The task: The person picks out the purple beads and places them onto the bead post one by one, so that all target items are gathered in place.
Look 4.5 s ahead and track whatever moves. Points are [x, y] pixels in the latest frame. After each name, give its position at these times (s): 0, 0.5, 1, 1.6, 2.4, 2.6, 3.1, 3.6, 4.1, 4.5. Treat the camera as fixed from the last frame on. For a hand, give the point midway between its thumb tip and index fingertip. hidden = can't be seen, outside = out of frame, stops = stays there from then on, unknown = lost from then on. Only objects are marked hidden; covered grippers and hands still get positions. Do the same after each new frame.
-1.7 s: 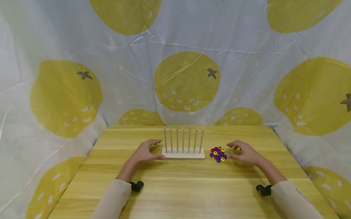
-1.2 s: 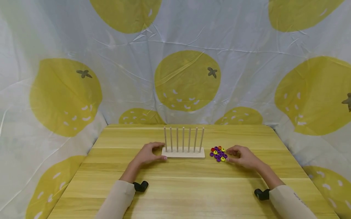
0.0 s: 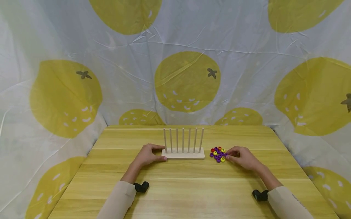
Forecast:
purple bead: [225, 155] [225, 147] [220, 139] [208, 127] [181, 123] [176, 123] [169, 126] [165, 127] [165, 131] [166, 153]
right hand: [223, 157] [222, 149] [217, 141] [205, 129] [178, 125] [172, 125] [165, 128] [162, 130] [161, 130] [164, 128]

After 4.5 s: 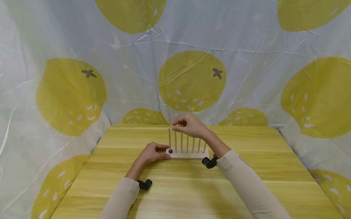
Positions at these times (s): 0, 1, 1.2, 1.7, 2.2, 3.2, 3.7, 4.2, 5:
right hand: [168, 128] [198, 130] [205, 132] [218, 139] [224, 147] [225, 157] stops

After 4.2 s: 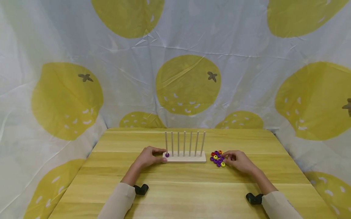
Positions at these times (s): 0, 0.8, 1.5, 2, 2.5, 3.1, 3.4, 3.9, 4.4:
purple bead: [223, 159] [223, 156] [220, 139] [212, 129] [200, 126] [186, 125] [179, 125] [170, 127] [166, 129]
right hand: [220, 159] [220, 158] [217, 141] [208, 131] [196, 128] [182, 126] [175, 127] [166, 129] [162, 132]

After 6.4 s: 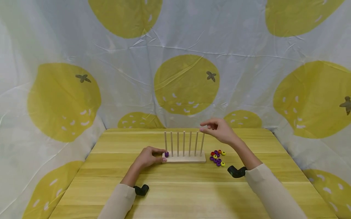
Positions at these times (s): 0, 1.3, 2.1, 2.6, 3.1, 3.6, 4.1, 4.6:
purple bead: [218, 155] [218, 155] [218, 155] [218, 155] [219, 156] [219, 157] [220, 155] [221, 146]
right hand: [197, 128] [218, 149] [218, 156] [217, 156] [216, 156] [216, 157] [218, 156] [217, 148]

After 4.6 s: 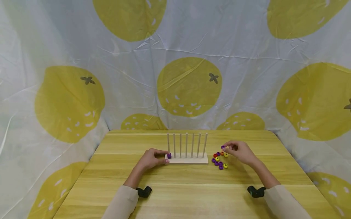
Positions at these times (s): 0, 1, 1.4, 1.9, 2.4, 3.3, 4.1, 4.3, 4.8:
purple bead: [223, 147] [215, 132] [209, 128] [199, 125] [189, 126] [170, 129] [169, 151] stops
right hand: [220, 149] [212, 134] [206, 130] [196, 127] [185, 127] [166, 131] [164, 133] [164, 133] [172, 131]

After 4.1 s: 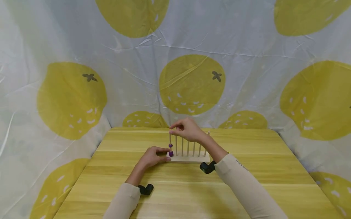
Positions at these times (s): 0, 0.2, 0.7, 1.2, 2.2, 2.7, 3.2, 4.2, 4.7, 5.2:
purple bead: [220, 152] [220, 152] [220, 152] [220, 152] [220, 152] [220, 152] [220, 152] [221, 152] [221, 151] [223, 145]
right hand: [166, 131] [166, 131] [174, 130] [189, 129] [215, 139] [219, 146] [219, 149] [217, 153] [217, 152] [220, 147]

